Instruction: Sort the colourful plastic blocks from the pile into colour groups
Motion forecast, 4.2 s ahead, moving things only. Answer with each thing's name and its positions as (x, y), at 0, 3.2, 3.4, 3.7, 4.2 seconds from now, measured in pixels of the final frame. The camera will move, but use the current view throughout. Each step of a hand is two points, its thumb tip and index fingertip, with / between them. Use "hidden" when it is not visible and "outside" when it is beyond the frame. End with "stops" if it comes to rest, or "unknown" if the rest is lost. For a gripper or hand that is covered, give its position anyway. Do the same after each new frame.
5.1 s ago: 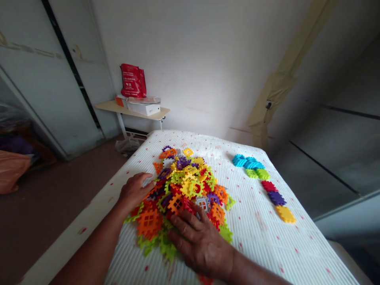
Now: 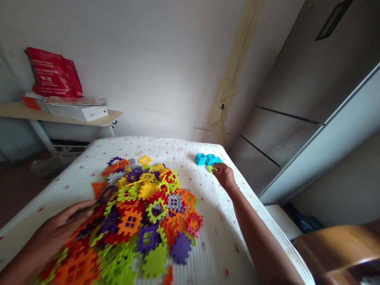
solid lime green square tile: (155, 261) (221, 165) (222, 165) (220, 167) (220, 167)
right hand: (215, 171)/(213, 169) (223, 168)/(225, 165) (223, 166)/(225, 162) (202, 179)/(201, 179) (145, 260)/(150, 246)

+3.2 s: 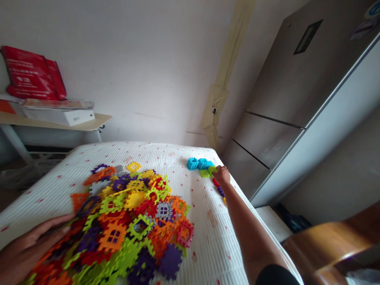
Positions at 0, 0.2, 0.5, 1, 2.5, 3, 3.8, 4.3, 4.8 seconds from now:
lime green open frame tile: (140, 226) (140, 226) (140, 226) (141, 227) (158, 229) stops
orange window tile: (112, 237) (112, 237) (112, 237) (112, 237) (112, 237) (112, 237) (112, 237) (112, 237) (117, 228)
right hand: (214, 173)/(216, 170) (214, 171)/(216, 166) (193, 185)/(191, 186) (128, 279)/(134, 263) (214, 173)/(218, 167) (216, 171)/(219, 166) (187, 191)/(186, 191) (127, 277)/(120, 277) (102, 272)/(97, 265)

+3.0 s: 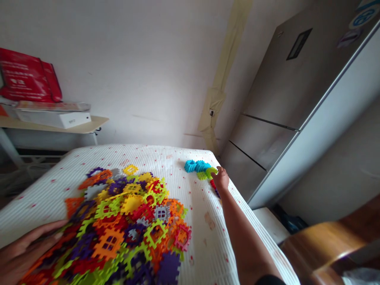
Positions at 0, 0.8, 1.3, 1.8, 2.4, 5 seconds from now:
solid lime green square tile: outside outside outside outside outside (199, 184)
orange window tile: (109, 243) (109, 243) (109, 243) (113, 233) (115, 225) (115, 225)
right hand: (213, 173)/(216, 168) (184, 193)/(183, 194) (123, 283)/(115, 284) (97, 279)/(91, 272) (149, 222)/(153, 211) (199, 187)/(204, 182)

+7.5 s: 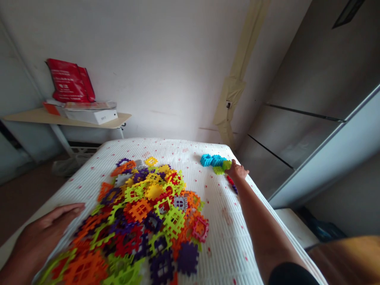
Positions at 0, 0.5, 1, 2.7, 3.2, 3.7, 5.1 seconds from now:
lime green window tile: (174, 222) (174, 222) (172, 211) (219, 171) stops
lime green window tile: (135, 193) (135, 193) (135, 193) (135, 193) (135, 193) (135, 193) (130, 187)
right hand: (228, 171)/(231, 164) (190, 200)/(193, 189) (174, 225)/(176, 203) (218, 174)/(220, 173) (220, 172)/(217, 173) (218, 173)/(217, 174) (196, 183)/(195, 187)

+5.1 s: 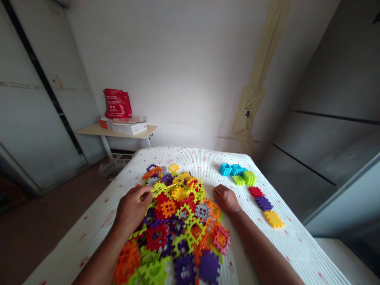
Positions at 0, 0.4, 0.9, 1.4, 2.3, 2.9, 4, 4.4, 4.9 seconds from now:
lime green window tile: (159, 189) (176, 200) (177, 202) (236, 179) (238, 179) stops
lime green window tile: hidden hidden hidden hidden hidden hidden hidden (168, 195) (174, 203)
left hand: (153, 193)/(155, 191) (170, 199)/(168, 195) (173, 201)/(169, 198) (166, 204)/(167, 199) (166, 206)/(168, 202) (164, 196)/(171, 190) (161, 191)/(163, 192) (161, 192)/(160, 190) (170, 201)/(167, 198)
right hand: (216, 192)/(214, 196) (186, 211)/(189, 191) (177, 220)/(178, 202) (238, 181)/(238, 178) (240, 183)/(238, 182) (225, 185)/(224, 189) (225, 185)/(224, 190) (219, 184)/(217, 185) (180, 215)/(178, 199)

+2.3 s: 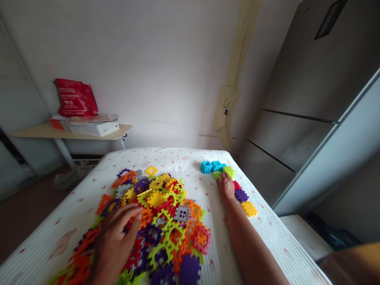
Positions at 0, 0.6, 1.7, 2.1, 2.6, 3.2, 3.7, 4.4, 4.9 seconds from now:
lime green window tile: hidden hidden hidden (140, 203) (148, 212) (214, 171) (218, 175) stops
left hand: (138, 217)/(142, 211) (137, 205)/(146, 196) (132, 200)/(135, 200) (131, 201)/(131, 199) (143, 210)/(141, 206) (140, 210)/(138, 203) (140, 211)/(138, 205) (139, 210)/(138, 206) (132, 186)/(136, 185)
right hand: (219, 179)/(218, 178) (205, 183)/(204, 187) (205, 183)/(205, 188) (199, 183)/(197, 184) (154, 225)/(153, 206) (215, 176)/(216, 172) (218, 178)/(221, 178) (218, 178)/(218, 178) (202, 184)/(203, 188)

